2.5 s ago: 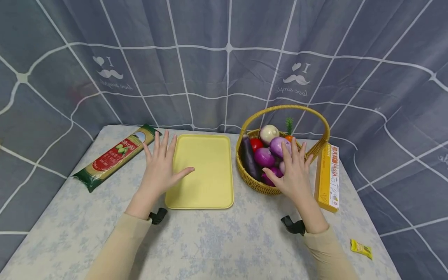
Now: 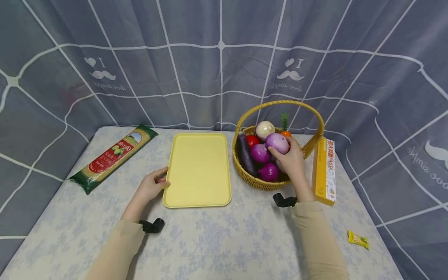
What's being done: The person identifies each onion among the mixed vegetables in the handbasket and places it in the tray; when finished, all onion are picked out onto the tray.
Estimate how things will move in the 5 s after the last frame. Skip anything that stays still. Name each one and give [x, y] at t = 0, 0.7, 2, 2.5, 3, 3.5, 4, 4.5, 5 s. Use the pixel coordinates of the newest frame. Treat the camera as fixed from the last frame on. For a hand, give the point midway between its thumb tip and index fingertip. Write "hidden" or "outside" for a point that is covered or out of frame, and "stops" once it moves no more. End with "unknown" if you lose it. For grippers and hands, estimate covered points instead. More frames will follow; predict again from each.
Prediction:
light purple onion: [277, 144] [260, 152] [211, 152] [212, 148] [208, 143] [212, 147] [209, 152] stops
right hand: [277, 141] [260, 152] [209, 151] [213, 146] [213, 149] [209, 154] [232, 161] [275, 156] [284, 159]

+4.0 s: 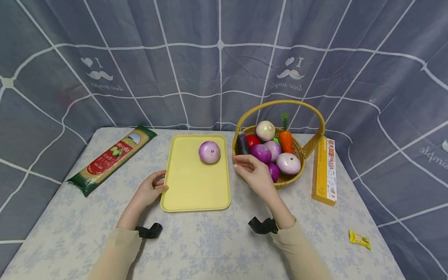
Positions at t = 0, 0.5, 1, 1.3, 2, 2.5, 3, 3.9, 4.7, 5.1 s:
pale lilac onion: [288, 163] [288, 163] [288, 163] [288, 163] [287, 163] [290, 161] [279, 161] [222, 167] [212, 170] [214, 167]
right hand: [232, 162] [275, 156] [285, 159] [284, 164] [283, 163] [287, 161] [275, 160] [221, 168] [208, 171] [209, 167]

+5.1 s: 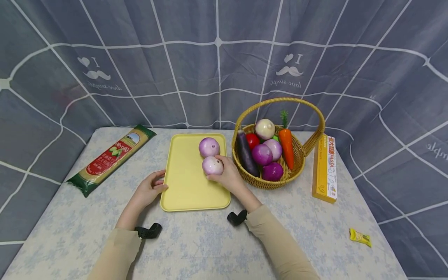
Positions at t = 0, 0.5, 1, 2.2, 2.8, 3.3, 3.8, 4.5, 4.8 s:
pale lilac onion: [213, 166] [213, 166] [199, 168] stops
right hand: [209, 166] [210, 165] [213, 166] [271, 161] [272, 164] [269, 169] [270, 170] [278, 164] [270, 164]

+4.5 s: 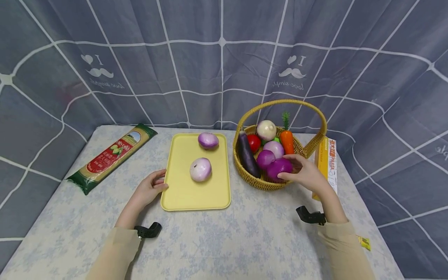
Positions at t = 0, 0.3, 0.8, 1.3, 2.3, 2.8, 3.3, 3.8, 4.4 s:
dark magenta onion: [279, 170] [270, 169] [242, 172] [216, 182] [214, 180] [215, 176] [217, 180] stops
right hand: [279, 166] [271, 165] [242, 171] [214, 181] [211, 180] [213, 175] [214, 175] [235, 169] [267, 162]

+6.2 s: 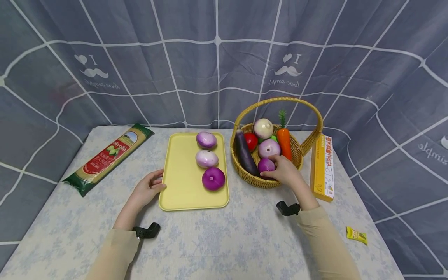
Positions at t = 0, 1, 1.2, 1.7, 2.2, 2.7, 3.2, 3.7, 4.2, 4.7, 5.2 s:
purple onion: [267, 166] [269, 162] [267, 159] [232, 160] [190, 161] [175, 151] [178, 149] [180, 146] [179, 144] [177, 143] [181, 144]
right hand: [263, 166] [266, 161] [265, 157] [230, 159] [189, 159] [172, 150] [174, 147] [177, 145] [176, 145] [176, 143] [205, 153]

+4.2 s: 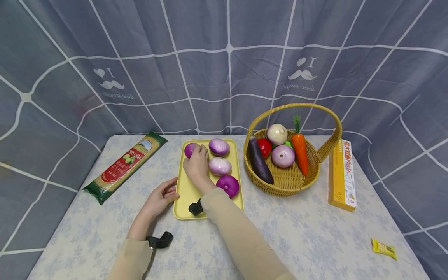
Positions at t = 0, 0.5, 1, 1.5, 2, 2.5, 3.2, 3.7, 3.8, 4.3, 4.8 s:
right hand: [189, 152] [189, 150] [219, 161] [273, 158] [288, 155] stops

